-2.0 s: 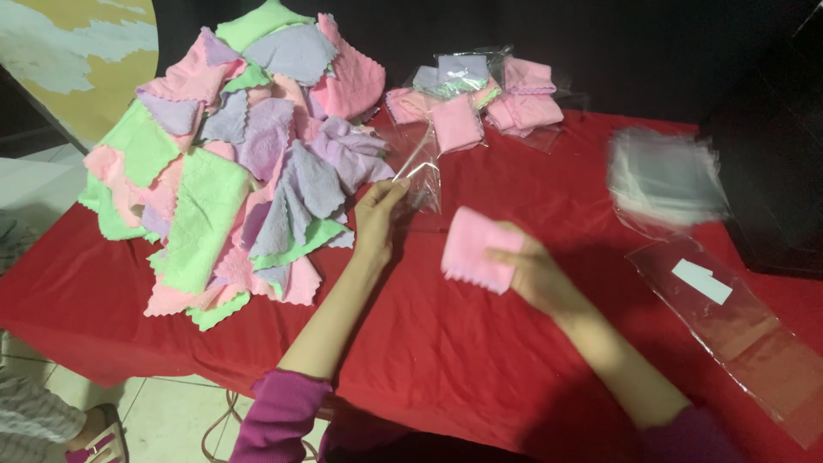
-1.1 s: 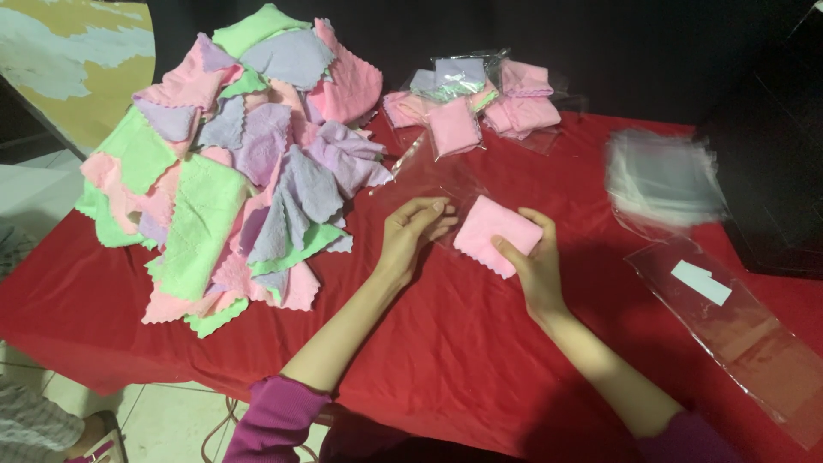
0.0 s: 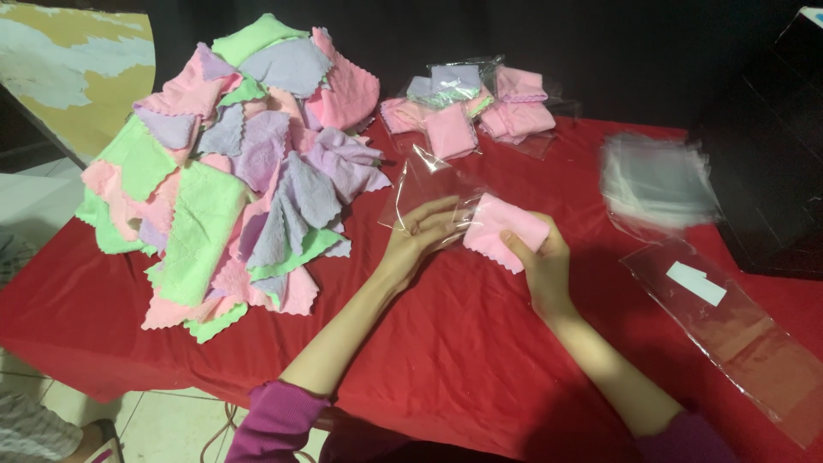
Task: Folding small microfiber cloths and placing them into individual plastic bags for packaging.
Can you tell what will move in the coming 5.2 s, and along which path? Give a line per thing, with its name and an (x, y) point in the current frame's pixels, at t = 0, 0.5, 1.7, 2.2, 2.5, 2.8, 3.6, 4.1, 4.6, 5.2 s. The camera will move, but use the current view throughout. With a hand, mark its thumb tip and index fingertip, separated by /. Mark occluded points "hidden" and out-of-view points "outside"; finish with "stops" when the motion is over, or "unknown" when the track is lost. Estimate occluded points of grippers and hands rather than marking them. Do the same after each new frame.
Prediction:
folded pink cloth: (504, 231) (501, 233) (497, 234) (500, 234) (491, 228) (488, 225) (471, 221) (465, 222) (469, 213) (475, 214)
small clear plastic bag: (431, 198) (431, 194) (433, 200) (441, 205) (431, 197) (436, 193) (449, 207) (456, 214) (466, 213) (472, 214)
left hand: (455, 227)/(458, 198) (465, 236)/(466, 201) (458, 220)/(476, 216) (478, 247)/(482, 225) (464, 226)/(470, 215) (462, 224)/(467, 211) (475, 242)/(466, 214) (483, 258)/(475, 231) (473, 230)/(470, 245) (419, 199)/(445, 201)
right hand: (502, 233)/(518, 214) (496, 233)/(507, 215) (493, 242)/(508, 223) (490, 241)/(503, 226) (498, 236)/(501, 218) (497, 232)/(503, 213) (501, 235)/(499, 229) (491, 242)/(486, 241) (495, 241)/(489, 236) (505, 236)/(501, 230)

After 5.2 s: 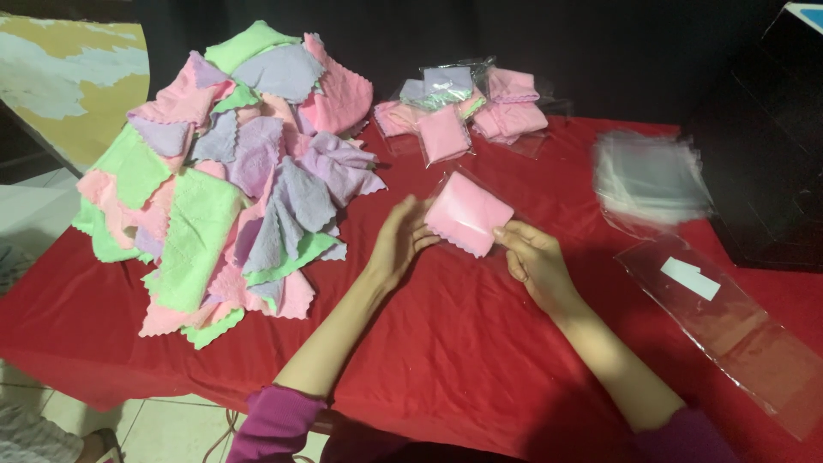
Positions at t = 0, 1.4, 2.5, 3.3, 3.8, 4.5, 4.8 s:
folded pink cloth: (468, 213) (473, 232) (475, 110) stops
small clear plastic bag: (465, 213) (474, 227) (475, 107) stops
lavender and green two-sided cloth: (279, 71) (279, 71) (279, 71) (496, 222) (501, 255) (477, 244) (460, 249)
left hand: (413, 200)/(439, 201) (459, 234)/(461, 220) (307, 118)/(308, 94) (496, 210)/(514, 193) (489, 226)/(510, 190) (399, 176)/(401, 170) (390, 194)/(382, 183)
right hand: (499, 235)/(495, 229) (533, 211)/(553, 184) (496, 241)/(491, 220) (503, 237)/(518, 189) (516, 220)/(510, 206) (565, 196)/(566, 186) (551, 226)/(563, 204)

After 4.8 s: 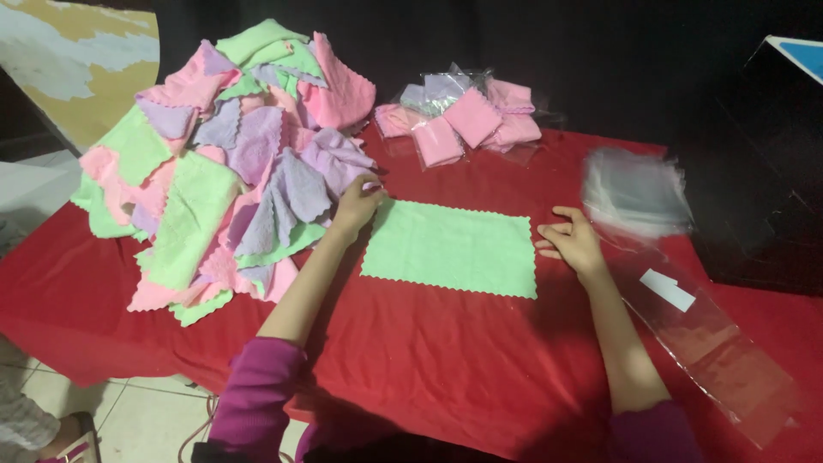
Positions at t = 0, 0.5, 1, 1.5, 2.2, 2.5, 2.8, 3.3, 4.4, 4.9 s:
lavender and green two-sided cloth: (450, 248) (452, 247) (476, 250) (480, 251) (478, 251) (475, 248) (455, 242) (452, 241) (449, 240) (450, 230)
left hand: (386, 190)/(379, 179) (387, 216)/(379, 221) (466, 225)/(462, 237) (466, 218)/(464, 217) (443, 223)/(443, 204) (422, 219)/(424, 203) (447, 232)/(450, 228) (444, 236)/(440, 241) (416, 240)/(434, 240) (420, 269)/(433, 242)
right hand: (540, 231)/(553, 211) (532, 235)/(536, 223) (532, 234)/(531, 225) (532, 233)/(532, 226) (512, 248)/(530, 250) (500, 239)/(510, 226) (470, 240)/(476, 223) (486, 239)/(473, 224) (486, 277)/(478, 248) (480, 250)/(475, 244)

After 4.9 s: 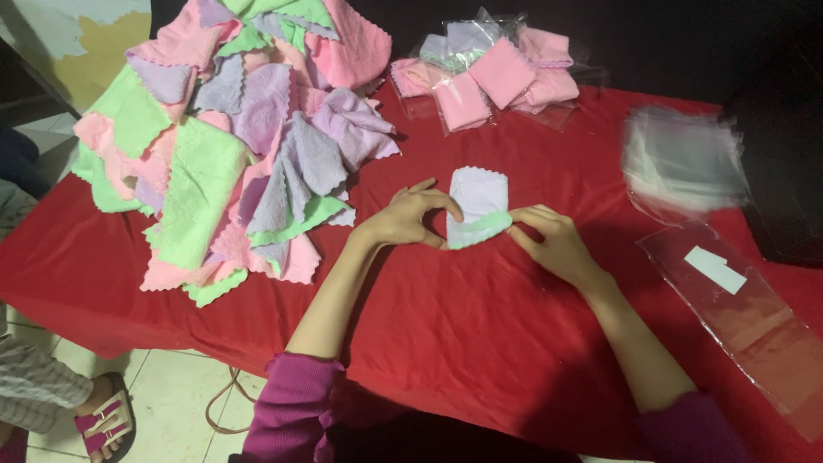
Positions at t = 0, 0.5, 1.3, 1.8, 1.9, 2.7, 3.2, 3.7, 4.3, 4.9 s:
small clear plastic bag: hidden hidden hidden hidden hidden (683, 160) (549, 159) (452, 216) (472, 231) (427, 154)
left hand: (445, 251)/(459, 222) (457, 210)/(449, 219) (460, 198)/(448, 201) (467, 219)/(470, 197) (467, 216)/(469, 192) (423, 189)/(417, 168) (417, 155)/(446, 172) (407, 161)/(447, 204) (451, 223)/(462, 228) (419, 158)/(431, 153)
right hand: (510, 230)/(505, 224) (514, 217)/(509, 217) (511, 220)/(502, 207) (496, 231)/(493, 207) (513, 218)/(515, 196) (651, 193)/(667, 198) (559, 207)/(553, 200) (510, 232)/(506, 226) (535, 202)/(532, 183) (487, 247)/(478, 215)

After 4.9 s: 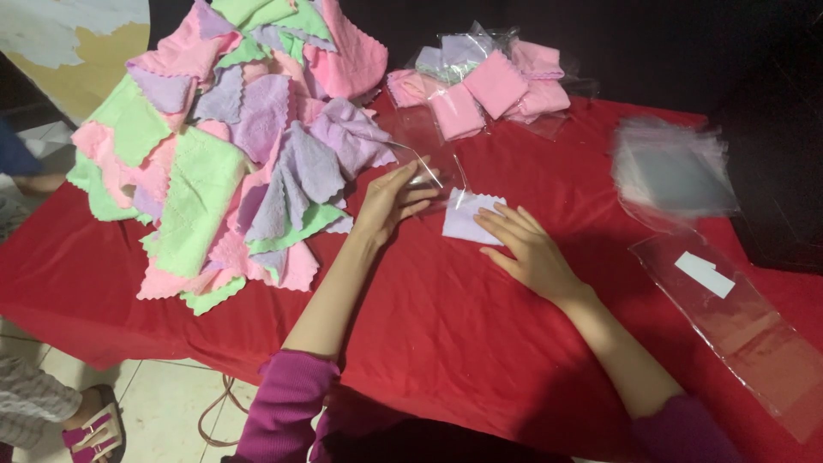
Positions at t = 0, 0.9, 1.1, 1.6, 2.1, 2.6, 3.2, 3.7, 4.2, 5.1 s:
lavender and green two-sided cloth: (473, 217) (477, 214) (481, 226) (486, 228) (501, 218) (511, 212) (511, 215) stops
small clear plastic bag: (424, 161) (425, 161) (425, 157) (427, 157) (442, 158) (448, 170) (451, 171) (455, 181) stops
left hand: (416, 164)/(428, 160) (416, 164)/(426, 160) (411, 158)/(421, 156) (419, 161)/(432, 157) (439, 172)/(450, 164) (449, 179)/(464, 169) (458, 193)/(473, 180) (479, 209)/(476, 188) (473, 203)/(484, 188) (486, 212)/(490, 196)
right hand: (483, 251)/(475, 221) (484, 233)/(478, 211) (486, 236)/(484, 220) (493, 224)/(494, 200) (497, 222)/(525, 188) (504, 214)/(526, 193) (507, 214)/(526, 196) (505, 214)/(524, 199) (518, 220)/(510, 206) (508, 229)/(509, 206)

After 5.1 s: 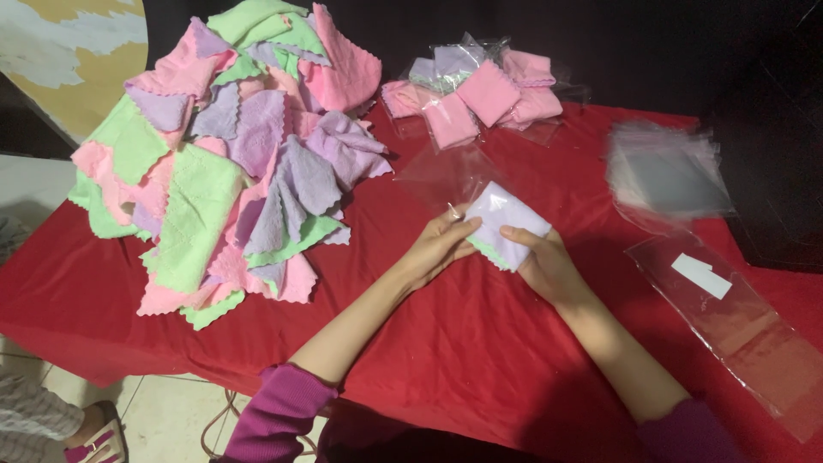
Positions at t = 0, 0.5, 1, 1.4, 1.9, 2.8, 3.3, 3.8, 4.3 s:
lavender and green two-sided cloth: (505, 225) (490, 216) (492, 216) (501, 229) (502, 221) (502, 219) (495, 210) (489, 213) (478, 204)
left hand: (479, 219)/(483, 203) (480, 218)/(477, 195) (466, 204)/(468, 190) (475, 214)/(478, 194) (477, 213)/(482, 198) (473, 214)/(470, 196) (469, 209)/(466, 192) (479, 217)/(476, 198) (479, 218)/(469, 199)
right hand: (502, 235)/(502, 212) (495, 228)/(518, 197) (505, 218)/(517, 200) (491, 232)/(488, 208) (484, 230)/(493, 205) (494, 220)/(495, 209) (502, 224)/(510, 201) (499, 226)/(506, 202) (504, 222)/(508, 208)

